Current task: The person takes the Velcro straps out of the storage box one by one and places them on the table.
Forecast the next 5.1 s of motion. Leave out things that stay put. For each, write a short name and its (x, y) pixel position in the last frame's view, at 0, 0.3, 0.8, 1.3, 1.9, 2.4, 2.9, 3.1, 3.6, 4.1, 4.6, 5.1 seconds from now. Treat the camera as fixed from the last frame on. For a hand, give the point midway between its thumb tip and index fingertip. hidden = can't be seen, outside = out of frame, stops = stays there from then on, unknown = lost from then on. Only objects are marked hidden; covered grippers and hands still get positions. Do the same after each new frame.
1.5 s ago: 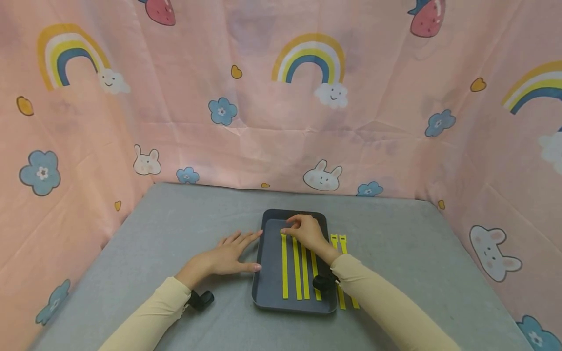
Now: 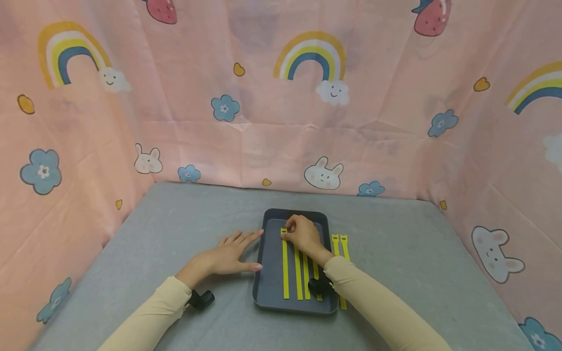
yellow Velcro strap: (285, 263) (285, 264) (284, 264) (284, 263) (284, 260) (289, 251) (291, 235) (292, 232) (300, 229) (322, 229) (350, 237) (363, 244)
right hand: (291, 231) (291, 232) (290, 231) (291, 228) (290, 224) (294, 213) (300, 202) (302, 198) (311, 193) (335, 192) (360, 200) (374, 206)

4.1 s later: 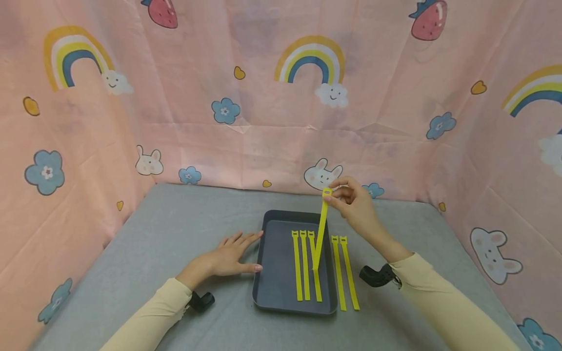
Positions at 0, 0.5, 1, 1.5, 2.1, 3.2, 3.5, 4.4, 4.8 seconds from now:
yellow Velcro strap: (321, 230) (349, 238) (363, 245) (371, 254) (366, 268) (360, 272) stops
right hand: (334, 193) (359, 201) (373, 207) (378, 215) (371, 228) (362, 236) (361, 237) stops

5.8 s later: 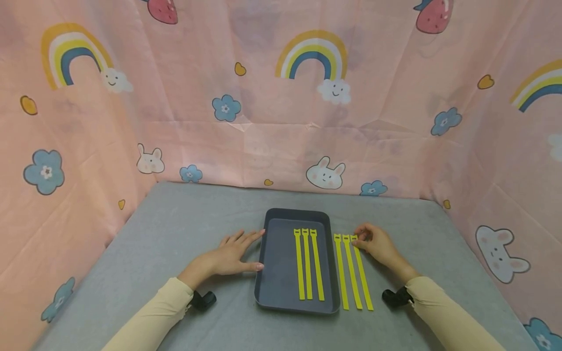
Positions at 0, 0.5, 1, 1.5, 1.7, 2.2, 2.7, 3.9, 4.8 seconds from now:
right hand: (361, 237) (362, 235) (367, 213) (352, 213) (345, 214) (323, 215) (308, 217) (302, 227) (298, 229)

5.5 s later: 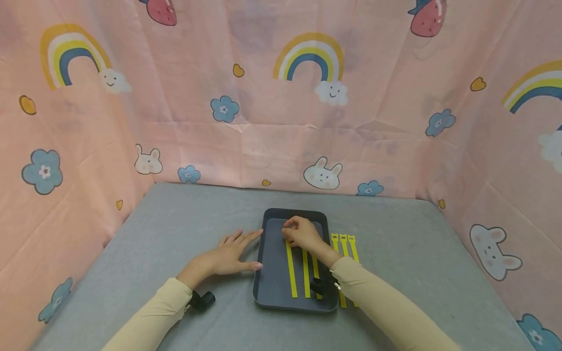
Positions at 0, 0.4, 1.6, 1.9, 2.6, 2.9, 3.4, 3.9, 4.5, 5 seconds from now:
yellow Velcro strap: (291, 263) (286, 262) (287, 262) (287, 263) (288, 264) (285, 265) (282, 264) (283, 259) (284, 246) (292, 234)
right hand: (291, 228) (289, 227) (290, 229) (289, 228) (290, 230) (289, 230) (287, 228) (287, 222) (291, 208) (300, 198)

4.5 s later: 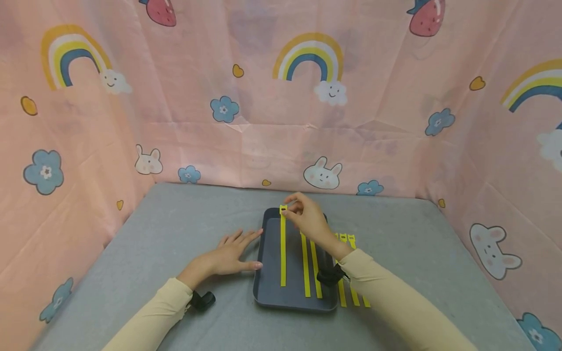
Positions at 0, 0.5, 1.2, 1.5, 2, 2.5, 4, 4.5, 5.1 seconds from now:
yellow Velcro strap: (284, 246) (292, 233) (319, 227) (340, 236) (373, 256) (383, 273) (370, 269) stops
right hand: (291, 208) (300, 197) (330, 191) (350, 199) (378, 216) (383, 232) (368, 233) stops

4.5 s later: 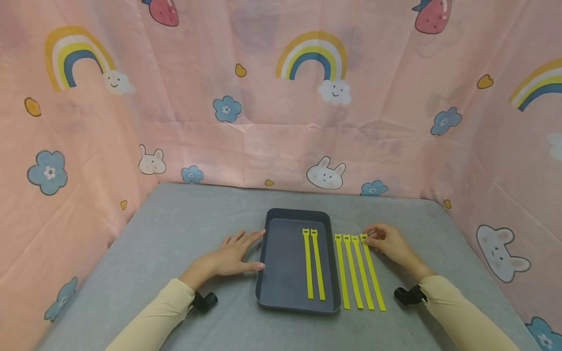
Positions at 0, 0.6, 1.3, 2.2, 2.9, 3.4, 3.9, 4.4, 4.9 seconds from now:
right hand: (370, 235) (370, 236) (369, 237) (372, 211) (342, 214) (320, 222) (313, 230) (312, 232) (309, 235)

